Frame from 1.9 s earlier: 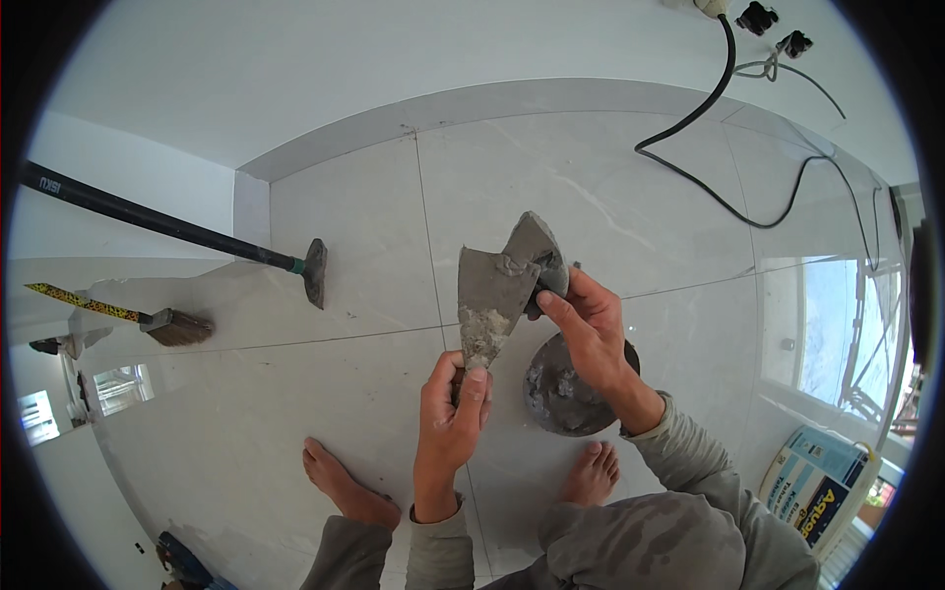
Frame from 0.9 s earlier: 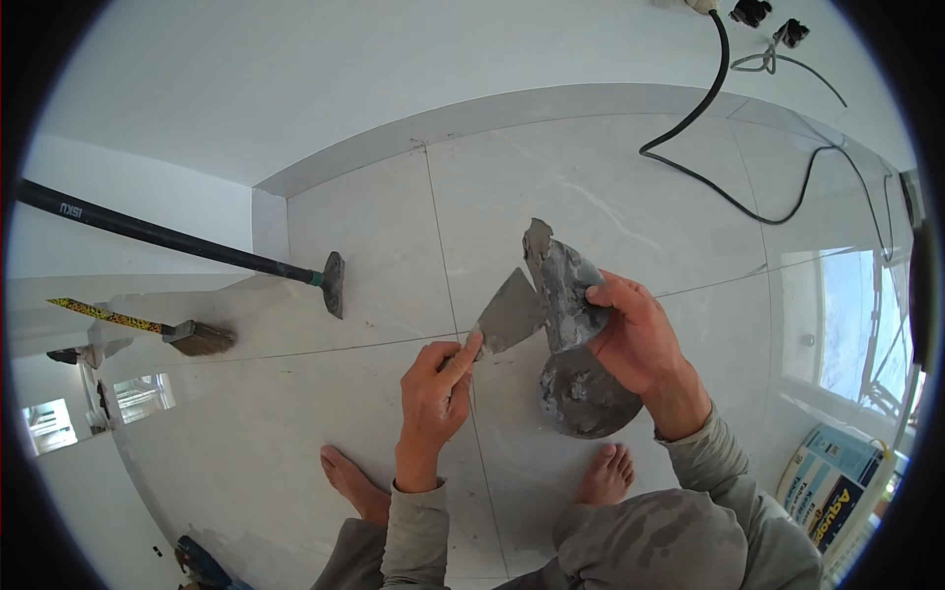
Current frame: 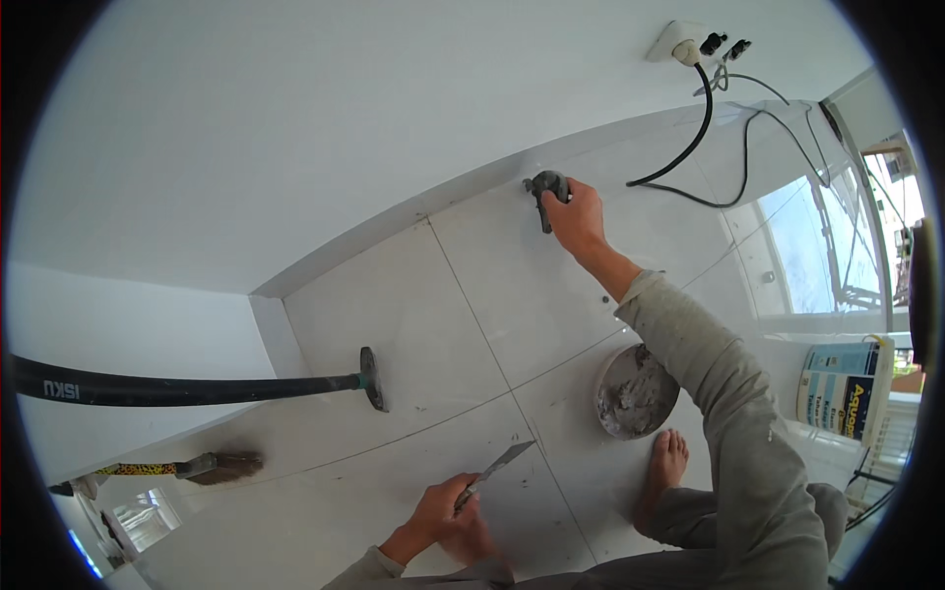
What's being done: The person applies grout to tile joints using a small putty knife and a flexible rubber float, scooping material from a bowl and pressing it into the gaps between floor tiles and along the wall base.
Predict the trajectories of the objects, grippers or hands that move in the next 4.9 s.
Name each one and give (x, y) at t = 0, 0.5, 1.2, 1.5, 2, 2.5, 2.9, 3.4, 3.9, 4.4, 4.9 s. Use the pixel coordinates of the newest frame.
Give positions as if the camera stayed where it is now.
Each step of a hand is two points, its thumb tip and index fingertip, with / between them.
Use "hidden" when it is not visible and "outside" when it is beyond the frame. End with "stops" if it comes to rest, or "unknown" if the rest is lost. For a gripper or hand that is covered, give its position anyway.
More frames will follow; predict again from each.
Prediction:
metal putty knife: (495, 466) (458, 472) (435, 483) (434, 482) (427, 481) stops
dark rubber grout float: (548, 196) (451, 217) (420, 225) (516, 192) (434, 237) (440, 221) (468, 214) (484, 203) (486, 209) (496, 203) (432, 223)
left hand: (478, 495)/(477, 476) (458, 497)/(453, 491) (444, 499)/(441, 488) (443, 499)/(442, 488) (441, 499)/(440, 491) (440, 501)/(438, 492) (441, 498)/(440, 490) (443, 498)/(441, 489) (442, 498)/(441, 489) stops
right hand: (545, 195)/(546, 194) (449, 233)/(467, 205) (418, 247)/(437, 219) (507, 200)/(520, 187) (432, 248)/(447, 226) (423, 236)/(448, 215) (457, 230)/(474, 214) (454, 219)/(479, 206) (473, 220)/(497, 197) (485, 212)/(503, 195) (418, 243)/(447, 220)

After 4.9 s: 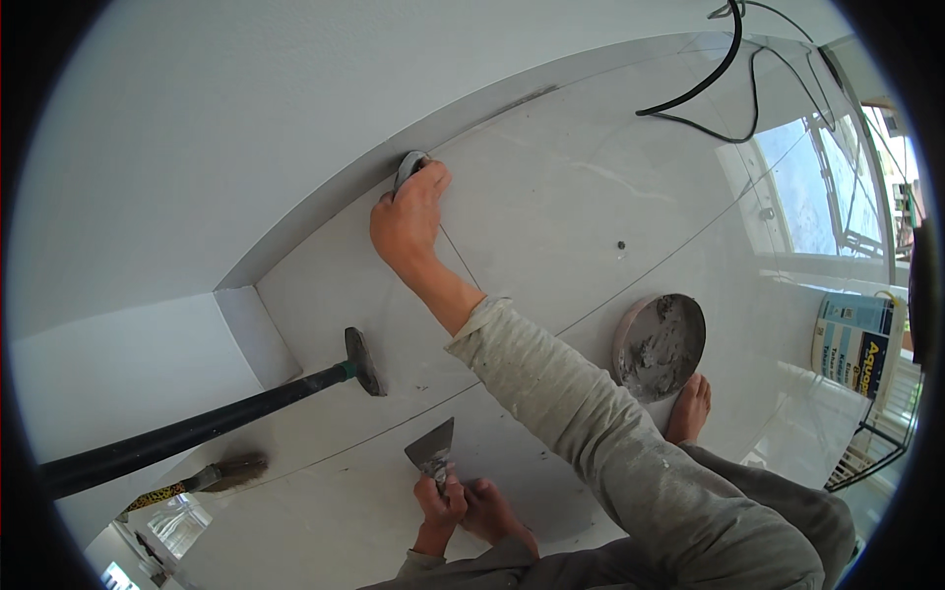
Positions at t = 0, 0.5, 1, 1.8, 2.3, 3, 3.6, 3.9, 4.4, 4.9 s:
metal putty knife: (434, 453) (440, 451) (436, 433) (428, 361) (462, 340) (422, 425) (416, 431) stops
dark rubber grout float: (409, 168) (555, 101) (389, 225) (489, 374) (520, 349) (439, 221) (424, 174) (421, 165) (405, 177) (429, 178)
left hand: (450, 472)/(445, 464) (455, 472)/(453, 462) (443, 460)/(446, 452) (430, 415)/(461, 416) (453, 389)/(441, 352) (434, 452)/(427, 439) (432, 456)/(430, 448) stops
right hand: (395, 193)/(426, 163) (546, 112)/(560, 90) (392, 230)/(392, 215) (491, 388)/(485, 352) (536, 343)/(517, 314) (442, 209)/(440, 211) (425, 155)/(424, 161) (417, 142)/(420, 148) (403, 165)/(408, 163) (427, 164)/(429, 170)

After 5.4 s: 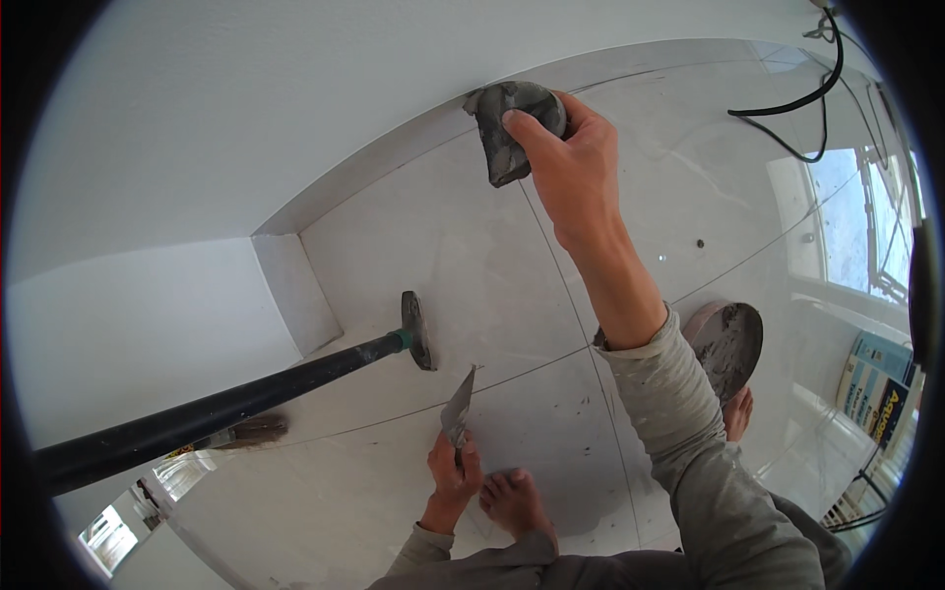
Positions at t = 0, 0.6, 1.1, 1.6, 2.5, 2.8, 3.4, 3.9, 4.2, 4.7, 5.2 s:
dark rubber grout float: (512, 128) (511, 121) (464, 146) (528, 144) (414, 169) (515, 152) (474, 156) (472, 163) (506, 129) (540, 118) (580, 100)
right hand: (515, 110)/(509, 104) (519, 108)/(517, 119) (464, 135)/(478, 126) (528, 143)/(535, 133) (419, 185)/(417, 166) (512, 160)/(521, 143) (475, 164)/(478, 135) (470, 169)/(480, 150) (512, 144)/(518, 136) (547, 132)/(551, 120) (579, 120)/(583, 110)

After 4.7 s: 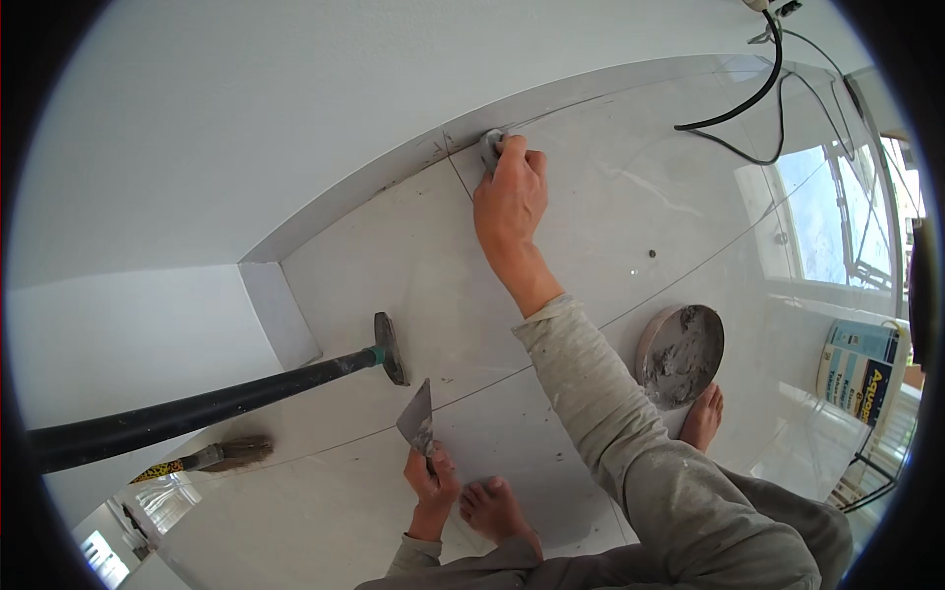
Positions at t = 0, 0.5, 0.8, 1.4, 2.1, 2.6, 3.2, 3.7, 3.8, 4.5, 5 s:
metal putty knife: (418, 422) (417, 422) (411, 423) (407, 426) (403, 427) (412, 427) (405, 455) (409, 423) (428, 412) (463, 382) (494, 386)
dark rubber grout float: (492, 147) (529, 128) (495, 154) (498, 155) (441, 185) (488, 142) (602, 94) (430, 222) (476, 239) (528, 384) (557, 398)
left hand: (437, 446)/(440, 440) (439, 450)/(436, 435) (433, 447)/(436, 444) (433, 451)/(428, 433) (430, 451)/(423, 428) (437, 448)/(438, 437) (433, 454)/(440, 462) (431, 445)/(436, 444) (441, 441)/(449, 438) (463, 437)/(495, 440) (465, 424)/(467, 396)
right hand: (499, 160)/(502, 149) (529, 146)/(532, 137) (498, 165)/(508, 157) (493, 167)/(510, 154) (441, 197)/(454, 171) (470, 164)/(498, 136) (592, 106)/(610, 95) (430, 214)/(430, 196) (484, 233)/(477, 207) (527, 395)/(518, 345) (568, 386)/(547, 346)

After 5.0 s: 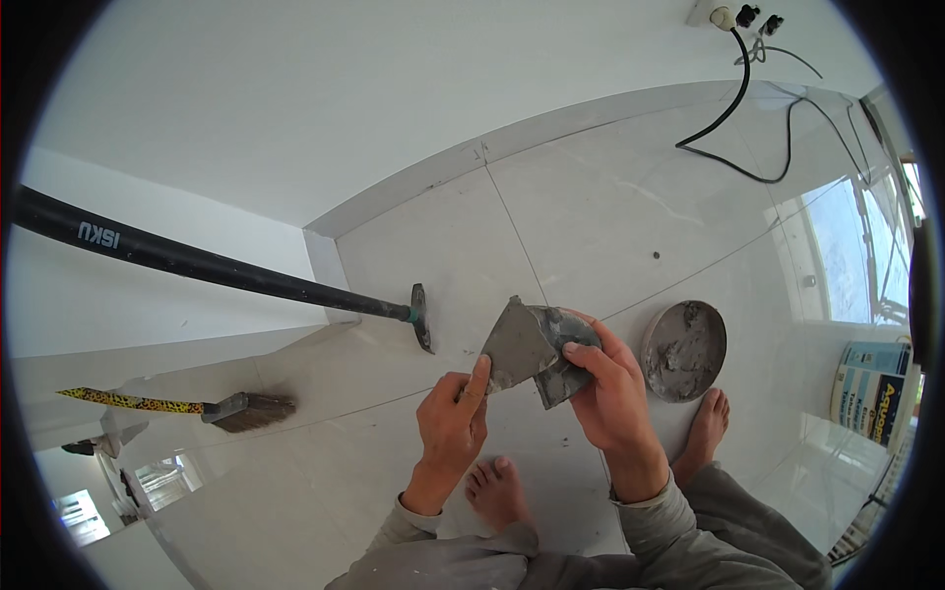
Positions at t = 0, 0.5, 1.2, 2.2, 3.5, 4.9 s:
metal putty knife: (511, 351) (487, 394) (254, 399) (181, 411) (189, 442) (184, 499)
dark rubber grout float: (563, 354) (561, 290) (536, 303) (522, 298) (355, 244) (345, 260)
black long-handled ISKU scraper: (199, 264) (199, 264) (199, 264) (216, 319) (215, 379) (250, 453)
left hand: (481, 389)/(486, 353) (470, 419)/(465, 394) (321, 329)/(313, 370) (266, 316)/(249, 355) (237, 369)/(223, 378) (207, 452)/(200, 453)
right hand: (571, 341)/(557, 310) (573, 282)/(560, 253) (541, 292)/(533, 274) (527, 289)/(519, 273) (360, 259)/(358, 242) (356, 266)/(351, 247)

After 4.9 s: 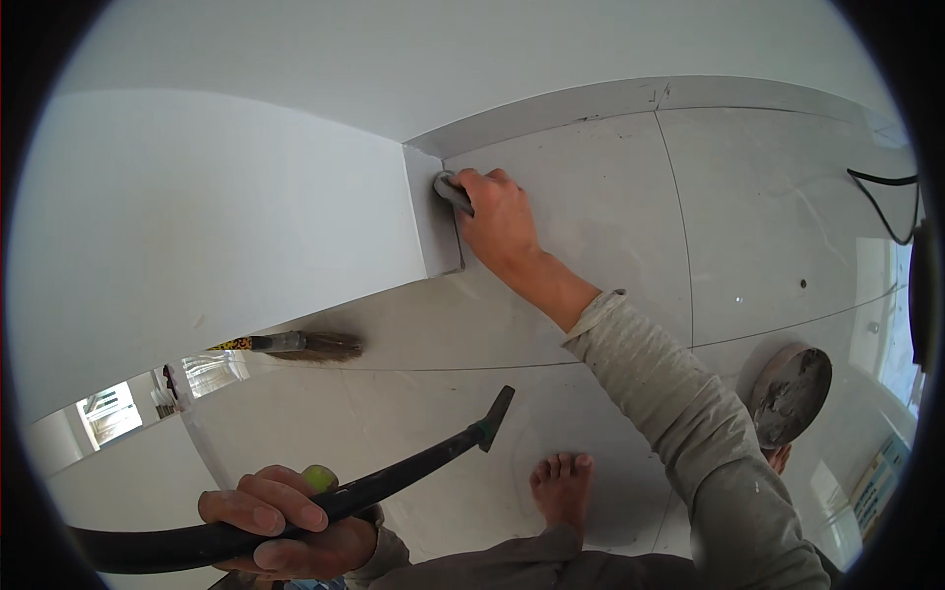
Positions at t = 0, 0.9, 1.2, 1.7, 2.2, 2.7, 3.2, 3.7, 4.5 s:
metal putty knife: (236, 583) hidden hidden hidden (189, 545) (191, 548) outside (200, 531) (182, 435)
dark rubber grout float: (452, 192) (482, 240) (447, 187) (444, 179) (502, 182) (511, 194) (527, 201) (535, 184) (571, 222)
black long-handled ISKU scraper: (317, 510) (327, 497) (322, 492) (324, 481) (234, 454) (182, 435) (84, 499) (88, 460) (68, 353)
left hand: (259, 530)/(245, 496) (256, 526)/(255, 498) (245, 523)/(234, 478) (252, 514)/(242, 475) (260, 453)/(220, 402) (277, 442)/(262, 448) (337, 562)/(324, 561) (199, 506)/(209, 507) (196, 420)/(205, 443)
right hand: (465, 202)/(462, 177) (493, 254)/(483, 228) (456, 193)/(449, 168) (457, 188)/(448, 167) (497, 190)/(504, 171) (508, 195)/(516, 175) (516, 202)/(527, 181) (525, 188)/(537, 170) (558, 225)/(570, 206)

